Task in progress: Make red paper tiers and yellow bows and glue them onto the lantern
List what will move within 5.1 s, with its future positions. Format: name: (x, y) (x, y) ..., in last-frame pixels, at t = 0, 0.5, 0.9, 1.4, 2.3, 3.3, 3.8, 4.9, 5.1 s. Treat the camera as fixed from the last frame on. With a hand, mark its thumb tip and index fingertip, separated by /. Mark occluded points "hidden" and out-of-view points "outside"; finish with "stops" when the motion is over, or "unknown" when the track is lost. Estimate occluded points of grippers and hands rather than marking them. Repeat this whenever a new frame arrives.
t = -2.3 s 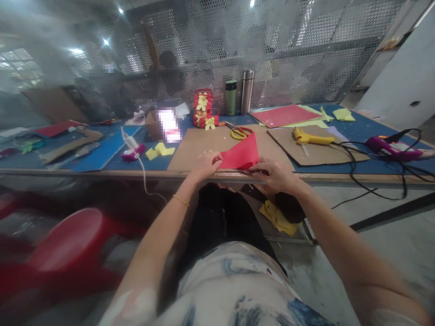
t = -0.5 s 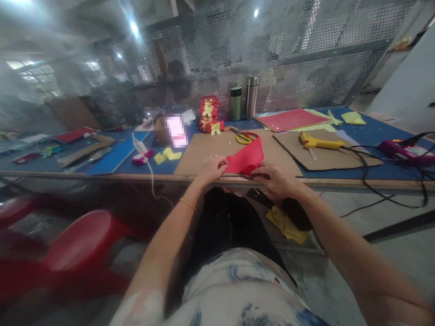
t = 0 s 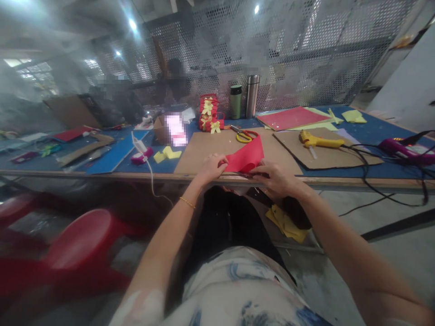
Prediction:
slim metal craft knife: (249, 176) (248, 175) (245, 175) (244, 176) (244, 176) (242, 176) (241, 175) (237, 176) (236, 175)
left hand: (225, 165)/(227, 166) (225, 165)/(227, 166) (225, 166)/(227, 166) (225, 166)/(227, 166) (219, 167)/(226, 166) (218, 166)/(228, 167) (218, 167)/(229, 167) (213, 166)/(220, 167) (213, 167)/(220, 167)
right hand: (252, 176)/(246, 177) (252, 176)/(246, 177) (249, 176)/(243, 178) (248, 176)/(242, 177) (249, 176)/(243, 177) (247, 176)/(240, 176) (246, 176)/(240, 177) (242, 176)/(236, 178) (242, 176)/(237, 177)

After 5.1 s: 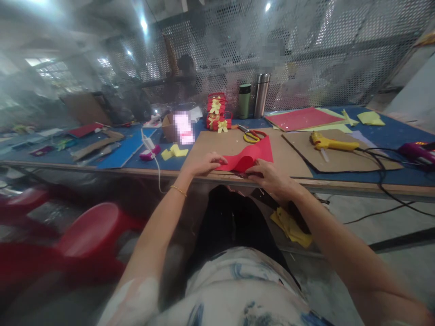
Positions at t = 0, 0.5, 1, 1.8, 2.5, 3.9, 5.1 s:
slim metal craft knife: (243, 175) (241, 174) (240, 175) (239, 175) (235, 174) (234, 175) (233, 181)
right hand: (248, 175)/(243, 177) (246, 175)/(241, 176) (245, 175)/(240, 176) (245, 176)/(239, 177) (240, 175)/(235, 175) (239, 176)/(235, 177) (238, 183)/(231, 183)

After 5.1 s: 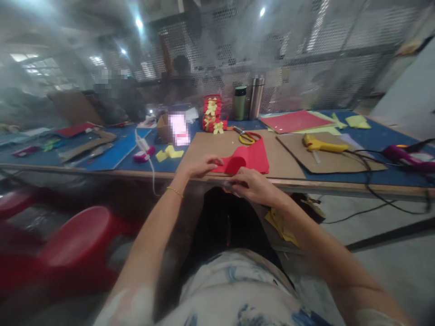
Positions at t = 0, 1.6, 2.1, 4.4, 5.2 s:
large red paper sheet: (248, 158) (246, 159) (243, 153) (247, 160) (237, 153)
narrow red paper strip: hidden hidden hidden (158, 141) (177, 167)
slim metal craft knife: (228, 184) (252, 130) hidden (243, 130) (244, 131)
left hand: (216, 168)/(220, 167) (222, 171)/(222, 165) (221, 169)/(219, 156) (154, 140)/(150, 145) (231, 150)/(231, 130)
right hand: (233, 186)/(225, 185) (263, 135)/(252, 131) (258, 130)/(252, 131) (247, 138)/(246, 136) (246, 140)/(245, 136)

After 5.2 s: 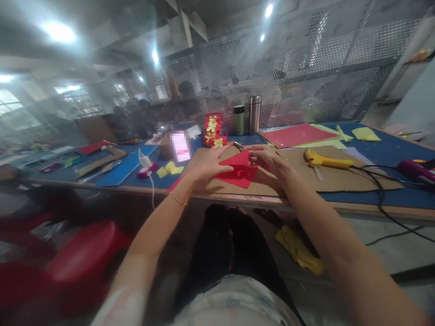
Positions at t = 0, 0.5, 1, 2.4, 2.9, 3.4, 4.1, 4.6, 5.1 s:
large red paper sheet: (236, 169) (227, 166) (233, 171) (225, 162) (234, 153) (226, 155) (230, 174) (228, 170) (229, 169)
slim metal craft knife: (242, 148) (263, 135) hidden hidden hidden hidden hidden (287, 164) hidden
left hand: (230, 167)/(230, 146) (216, 148)/(214, 152) (218, 150)/(214, 153) (193, 140)/(196, 148) (208, 137)/(209, 145) (211, 156)/(208, 155) (199, 172)/(204, 173) (212, 166)/(211, 157) (211, 165)/(212, 153)
right hand: (244, 156)/(244, 152) (255, 140)/(262, 147) (243, 147)/(245, 149) (240, 152)/(240, 154) (250, 141)/(251, 148) (244, 153)/(243, 152) (253, 161)/(253, 165) (247, 163)/(246, 150) (248, 162)/(248, 151)

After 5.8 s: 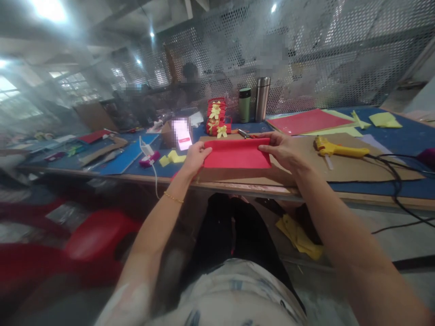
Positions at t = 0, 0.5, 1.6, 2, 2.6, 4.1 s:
large red paper sheet: (236, 154) (242, 167) (241, 167) (245, 167) (245, 166) (250, 168)
slim metal craft knife: hidden (286, 144) (273, 136) stops
left hand: (210, 149)/(204, 154) (217, 163)/(216, 161) (216, 163)/(216, 156) (224, 168)/(240, 163) (227, 164)/(238, 165) (244, 172)/(239, 168)
right hand: (256, 149)/(257, 139) (258, 161)/(257, 154) (259, 163)/(257, 156) (264, 161)/(261, 154) (268, 182)/(263, 175) (270, 180)/(266, 177)

